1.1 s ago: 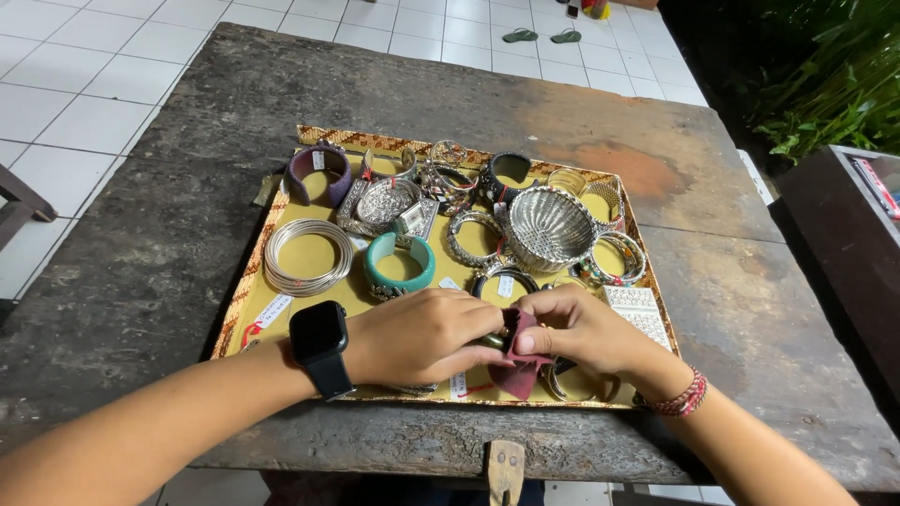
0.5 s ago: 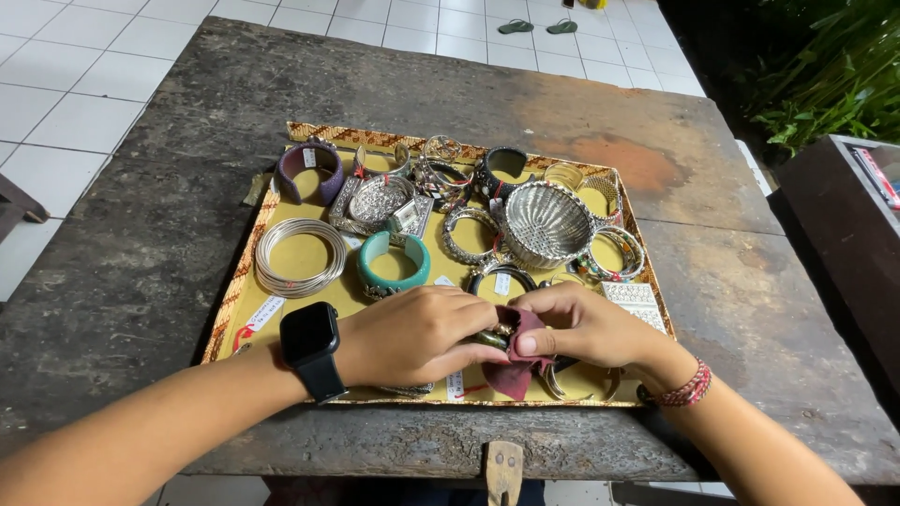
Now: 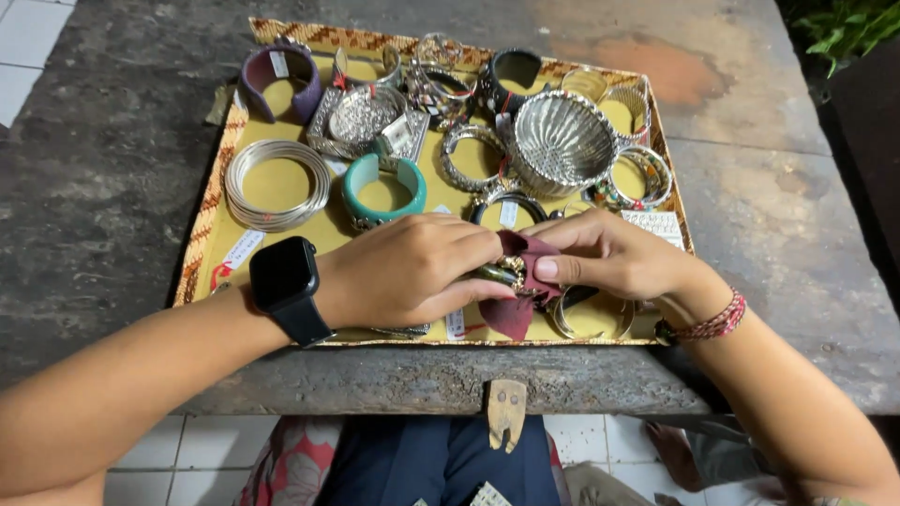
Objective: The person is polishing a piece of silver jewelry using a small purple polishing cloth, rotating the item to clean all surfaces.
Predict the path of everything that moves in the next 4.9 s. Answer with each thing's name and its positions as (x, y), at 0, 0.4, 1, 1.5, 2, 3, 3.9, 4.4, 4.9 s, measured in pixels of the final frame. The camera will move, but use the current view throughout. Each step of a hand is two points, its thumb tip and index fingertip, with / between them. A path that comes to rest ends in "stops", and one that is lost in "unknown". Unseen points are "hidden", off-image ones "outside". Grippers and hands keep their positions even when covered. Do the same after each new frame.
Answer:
purple polishing cloth: (523, 282) (525, 286) (529, 282) (534, 279) (531, 276) (535, 277) (536, 255) (557, 203) (534, 245)
left hand: (503, 290)/(496, 270) (510, 303)/(486, 273) (509, 300)/(482, 275) (513, 293)/(487, 264) (506, 294)/(479, 269) (506, 300)/(499, 267) (507, 299)/(495, 267) (513, 306)/(500, 272) (515, 308)/(487, 275)
right hand: (541, 265)/(523, 287) (536, 280)/(535, 299) (539, 290)/(535, 300) (543, 295)/(539, 291) (544, 271)/(558, 297) (542, 276)/(579, 294) (532, 252)/(532, 267) (579, 200)/(556, 188) (574, 231)/(543, 219)

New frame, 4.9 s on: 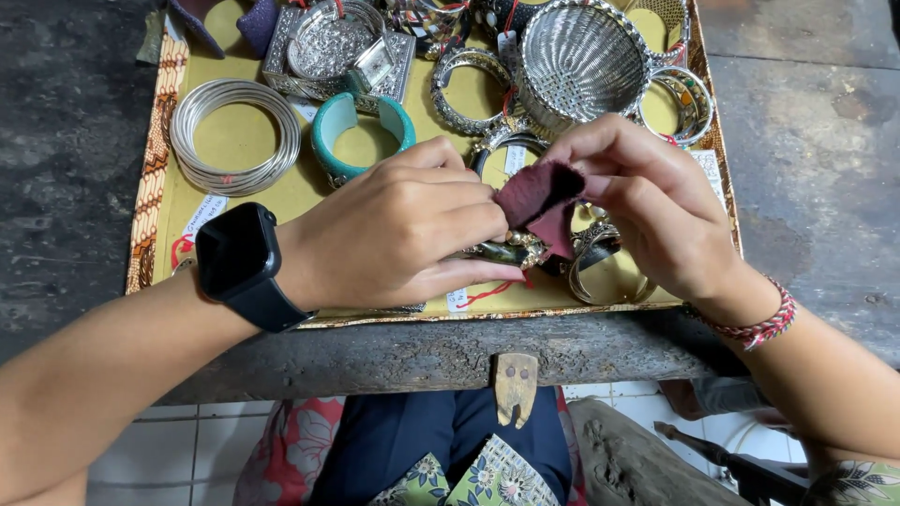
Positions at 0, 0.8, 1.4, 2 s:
purple polishing cloth: (543, 201) (543, 199) (545, 216) (517, 250)
dark green bangle with ornate metal ends: (503, 252) (498, 252) (502, 255) (475, 250)
left hand: (521, 281)/(486, 242) (521, 282)/(490, 244) (523, 287)/(484, 245) (492, 255)/(467, 245)
right hand: (593, 182)/(554, 167) (564, 193)/(568, 181) (560, 206)/(541, 207) (557, 293)/(533, 240)

